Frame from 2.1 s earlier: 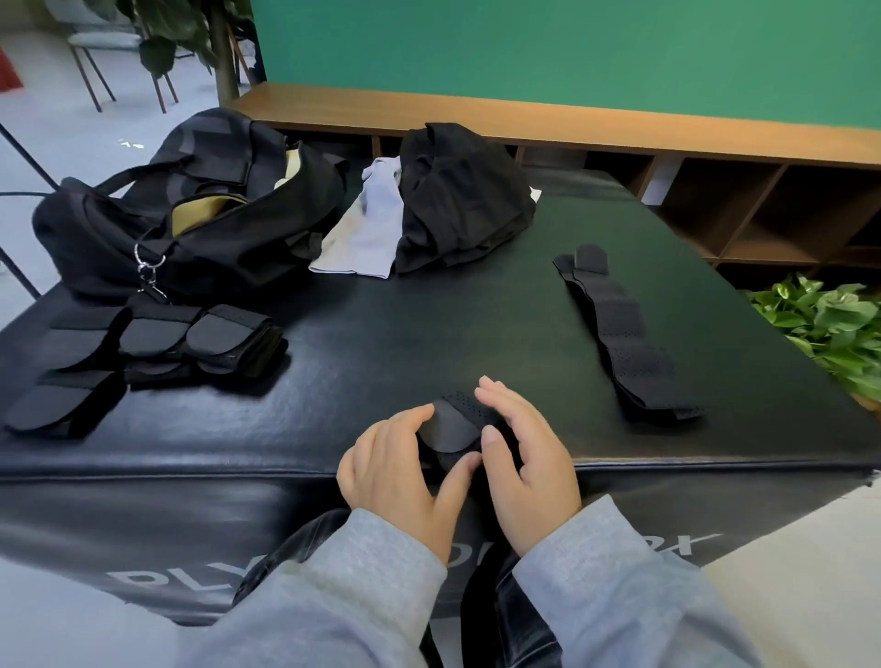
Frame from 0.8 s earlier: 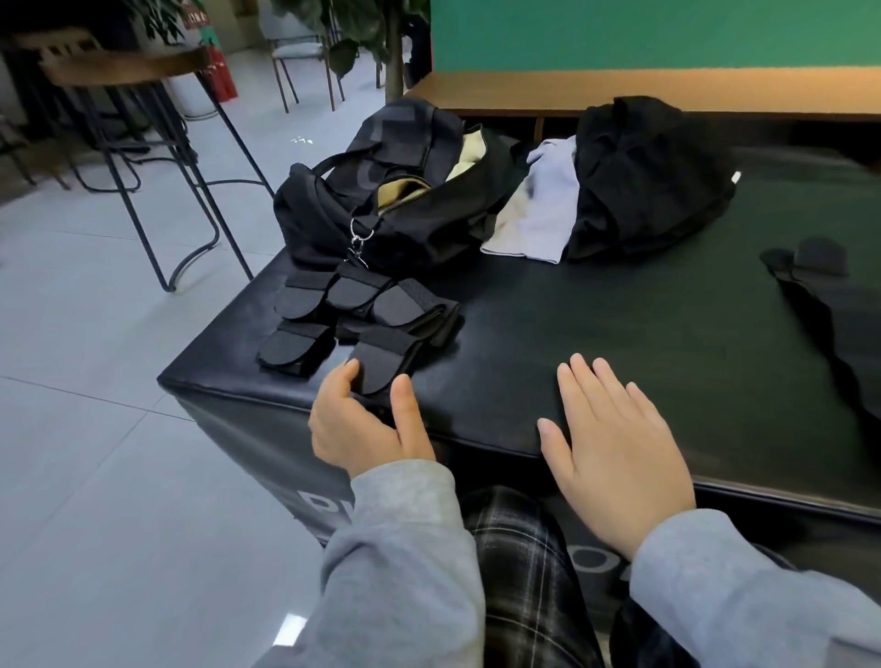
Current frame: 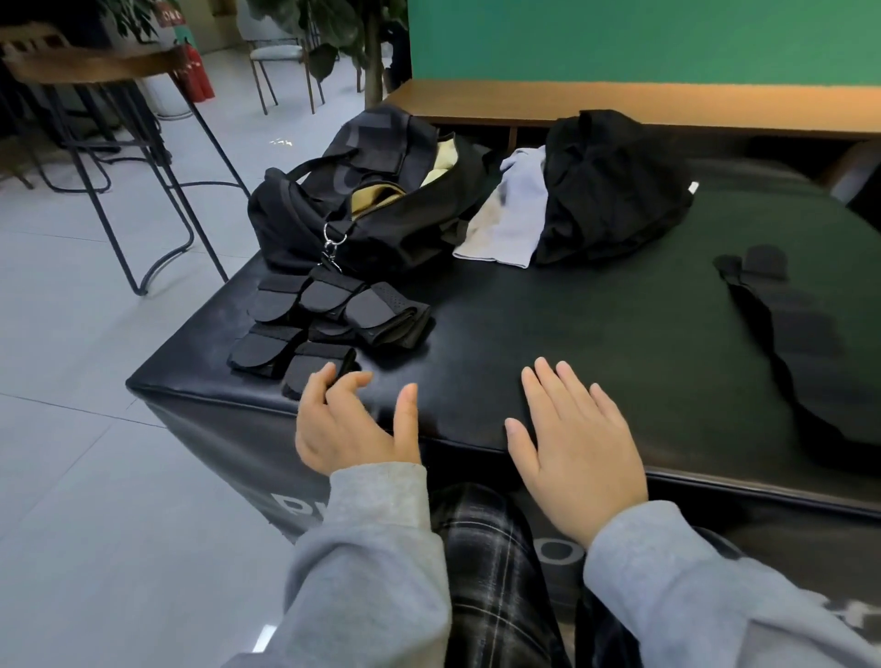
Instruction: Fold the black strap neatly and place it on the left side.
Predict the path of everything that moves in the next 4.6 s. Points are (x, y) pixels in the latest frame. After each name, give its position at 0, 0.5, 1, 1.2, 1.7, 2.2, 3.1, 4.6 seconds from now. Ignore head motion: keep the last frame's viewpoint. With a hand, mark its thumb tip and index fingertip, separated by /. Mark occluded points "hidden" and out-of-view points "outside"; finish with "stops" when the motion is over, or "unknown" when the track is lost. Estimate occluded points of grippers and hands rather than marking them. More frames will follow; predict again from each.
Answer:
left hand: (411, 386)/(370, 380) (628, 453)/(581, 416) (642, 488)/(614, 438) (643, 488)/(616, 437) (643, 490)/(619, 441) (643, 490)/(621, 443) stops
right hand: (515, 415)/(534, 380) (667, 447)/(639, 420) (827, 481)/(809, 446) (822, 474)/(812, 432) (835, 470)/(844, 452) (842, 468)/(855, 435) (832, 448)/(846, 408) (877, 451)/(838, 413)

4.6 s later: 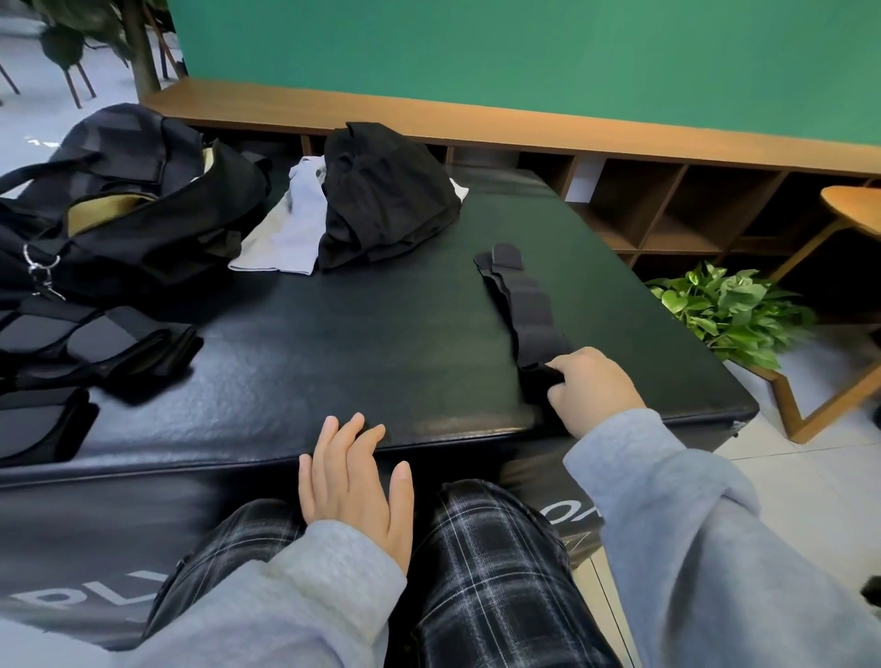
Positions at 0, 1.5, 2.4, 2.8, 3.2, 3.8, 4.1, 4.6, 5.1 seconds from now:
black velcro strap: (530, 315) (449, 335) (445, 336) (439, 348) (430, 338) (352, 334) (381, 342) (374, 352) (384, 359)
black velcro strap: (501, 300) (501, 300) (501, 300) (501, 300) (503, 340) (522, 329) (530, 333) stops
left hand: (396, 463)/(383, 427) (418, 413)/(419, 382) (413, 409)/(418, 381) (409, 413)/(415, 387) (424, 399)/(441, 378) (340, 396)/(344, 400) (369, 404)/(383, 402) (370, 402)/(342, 375) (358, 423)/(369, 386)
right hand: (563, 383)/(545, 361) (446, 408)/(450, 386) (458, 406)/(454, 379) (459, 396)/(453, 379) (472, 375)/(465, 337) (474, 360)/(490, 322) (434, 400)/(432, 354) (400, 409)/(420, 405) (413, 416)/(401, 375)

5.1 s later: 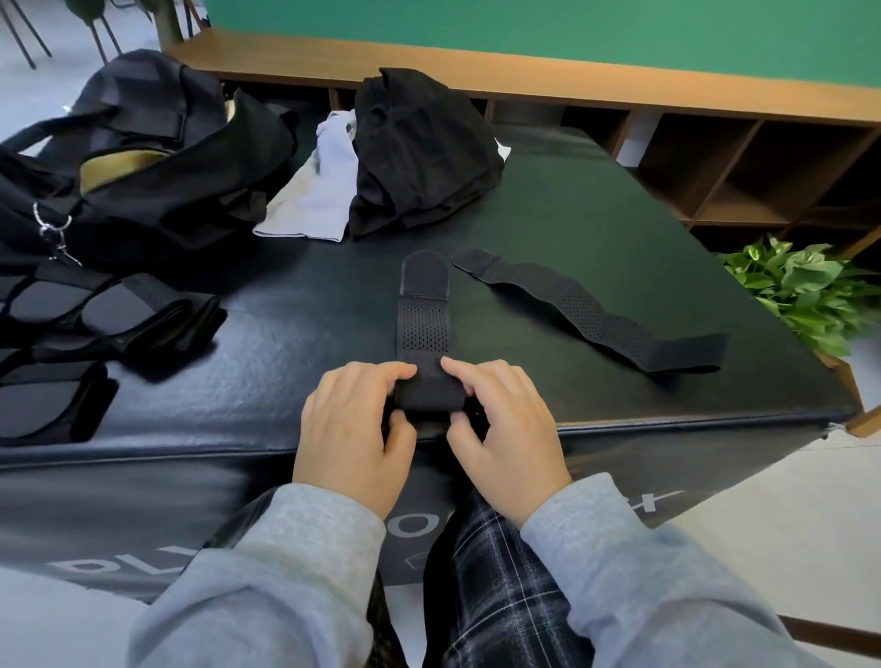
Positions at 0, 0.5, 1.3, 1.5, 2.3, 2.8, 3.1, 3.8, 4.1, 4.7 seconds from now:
black velcro strap: (425, 340) (421, 342) (418, 356) (417, 357) (423, 382) (408, 383) (398, 377) (235, 364) (205, 363) (184, 378)
left hand: (396, 411)/(408, 370) (403, 384)/(407, 372) (425, 411)/(386, 367) (434, 403)/(388, 367) (435, 413)/(402, 358) (424, 400)/(380, 344) (413, 395)/(394, 355) (246, 385)/(218, 365) (215, 412)/(217, 371) (364, 409)/(401, 356)
right hand: (457, 406)/(443, 358) (448, 386)/(445, 366) (442, 404)/(417, 371) (442, 406)/(415, 379) (441, 345)/(447, 351) (433, 396)/(410, 384) (391, 409)/(368, 412) (340, 368)/(309, 373) (344, 370)/(310, 374) (480, 350)/(455, 334)

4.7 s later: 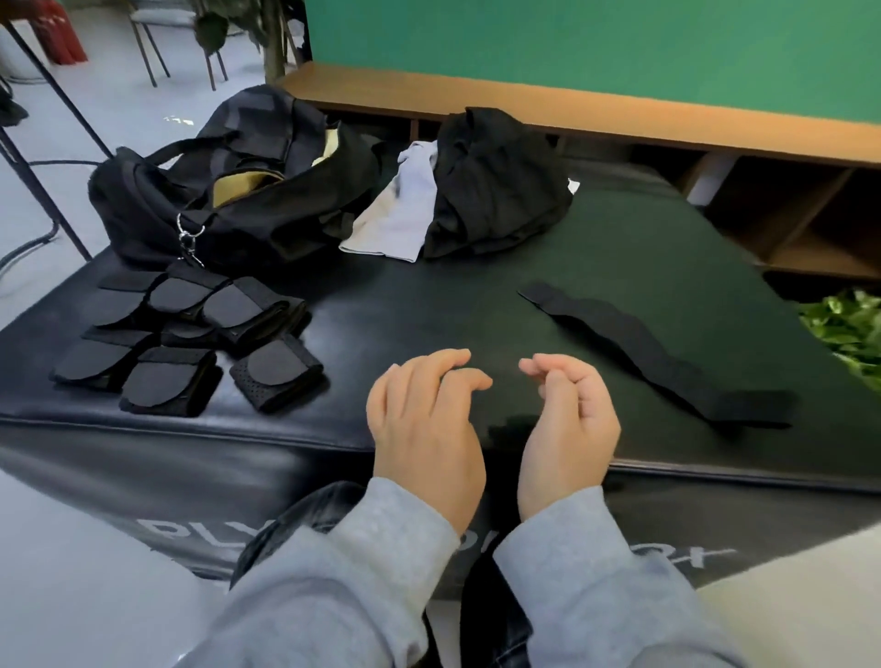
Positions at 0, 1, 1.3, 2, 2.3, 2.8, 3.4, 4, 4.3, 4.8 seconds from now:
black velcro strap: (647, 351) (648, 342) (651, 346) (610, 354) (546, 348) (524, 357) (525, 359) (528, 362) (528, 362) (523, 355)
left hand: (440, 420)/(479, 376) (534, 457)/(535, 420) (532, 457)/(538, 422) (533, 458)/(536, 418) (523, 458)/(525, 396) (506, 431)/(513, 416) (493, 433)/(508, 417) (492, 433)/(508, 406) (501, 436)/(510, 408) (503, 439)/(505, 390)
right hand: (550, 379)/(531, 362) (648, 402)/(674, 384) (659, 399)/(673, 378) (577, 405)/(606, 375) (540, 398)/(532, 388) (557, 422)/(537, 414) (560, 419)/(543, 398) (558, 440)/(535, 402) (554, 443)/(539, 414) (547, 409)/(542, 405)

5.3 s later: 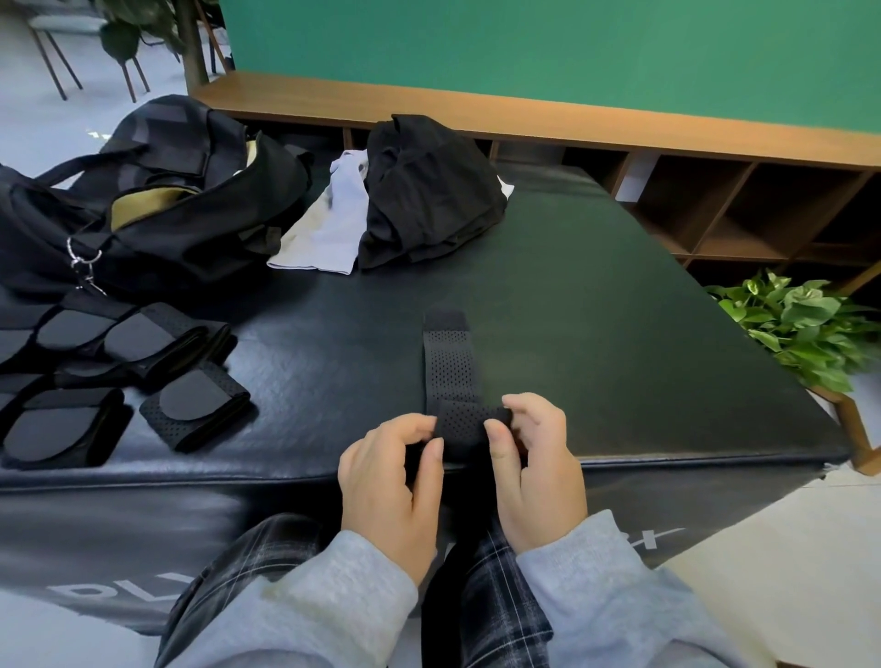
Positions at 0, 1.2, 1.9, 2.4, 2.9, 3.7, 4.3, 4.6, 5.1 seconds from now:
black velcro strap: (453, 388) (435, 386) (452, 395) (450, 392) (447, 388) (448, 398) (447, 417) (440, 406) (431, 406)
left hand: (439, 443)/(442, 434) (423, 458)/(425, 413) (430, 442)/(428, 416) (433, 447)/(426, 398) (431, 447)/(421, 402) (429, 450)/(434, 415) (425, 431)/(420, 414) (422, 430)/(407, 399) (412, 429)/(395, 390)
right hand: (485, 420)/(495, 401) (485, 440)/(470, 389) (478, 426)/(500, 420) (491, 423)/(481, 385) (486, 434)/(470, 401) (465, 451)/(462, 413) (472, 422)/(482, 385) (462, 416)/(467, 386) (467, 420)/(456, 400)

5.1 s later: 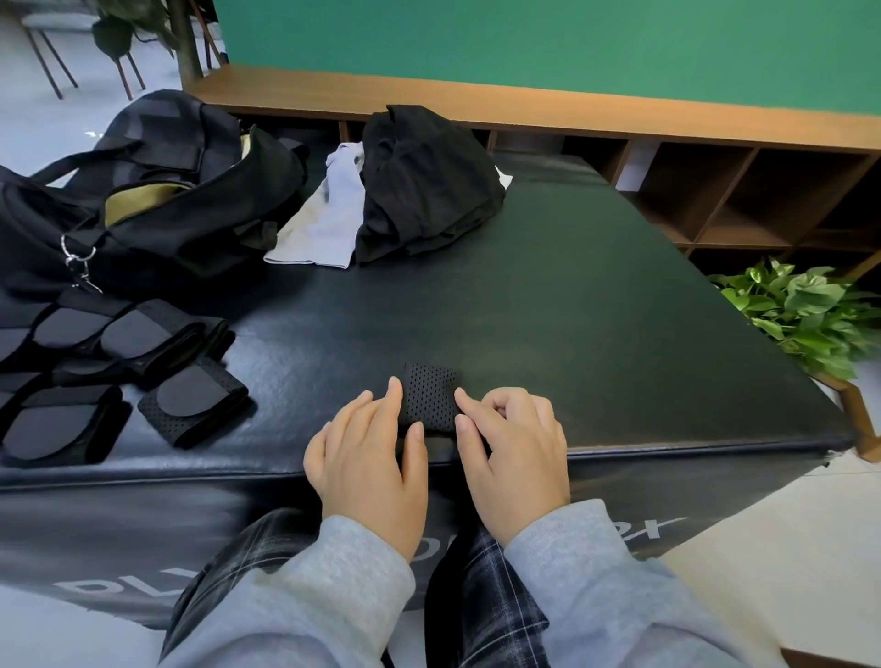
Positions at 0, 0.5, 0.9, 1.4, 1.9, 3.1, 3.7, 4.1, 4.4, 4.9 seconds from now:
black velcro strap: (194, 401) (194, 401) (194, 401) (194, 401) (194, 401) (194, 401) (172, 407) (162, 387) (185, 354) (208, 317)
black velcro strap: (429, 398) (432, 397) (390, 421) (268, 431) (226, 435) (48, 416) (64, 406) (93, 389) (111, 353) (129, 331)
folded black velcro strap: (15, 394) (15, 394) (15, 394) (15, 394) (15, 394) (15, 394) outside (17, 395) (39, 361) (63, 340)
folded black velcro strap: (18, 333) (18, 333) (18, 333) (18, 333) (18, 333) (18, 333) (10, 333) (29, 326) (46, 297) (68, 281)
folded black velcro strap: (76, 321) (76, 321) (76, 321) (76, 321) (76, 321) (76, 321) (76, 321) (81, 306) (92, 277) (116, 259)
folded black velcro strap: (150, 335) (150, 335) (150, 335) (150, 335) (150, 335) (150, 335) (150, 335) (141, 314) (167, 293) (180, 273)
folded black velcro strap: (88, 370) (88, 370) (88, 370) (88, 370) (88, 370) (88, 370) (88, 370) (86, 351) (99, 318) (118, 299)
left hand: (411, 422)/(393, 383) (423, 416)/(417, 384) (387, 428)/(362, 371) (260, 445)/(256, 396) (184, 439)/(193, 389) (71, 455)/outside (121, 459)/(54, 369) (135, 406)/(113, 341) (140, 379)/(116, 300) (148, 349)/(134, 284)
right hand: (466, 411)/(455, 392) (450, 419)/(449, 388) (403, 436)/(374, 418) (299, 445)/(259, 415) (251, 436)/(225, 405) (86, 455)/(44, 394) (120, 434)/(140, 361) (128, 409)/(128, 329) (161, 365)/(148, 303) (172, 323)/(215, 268)

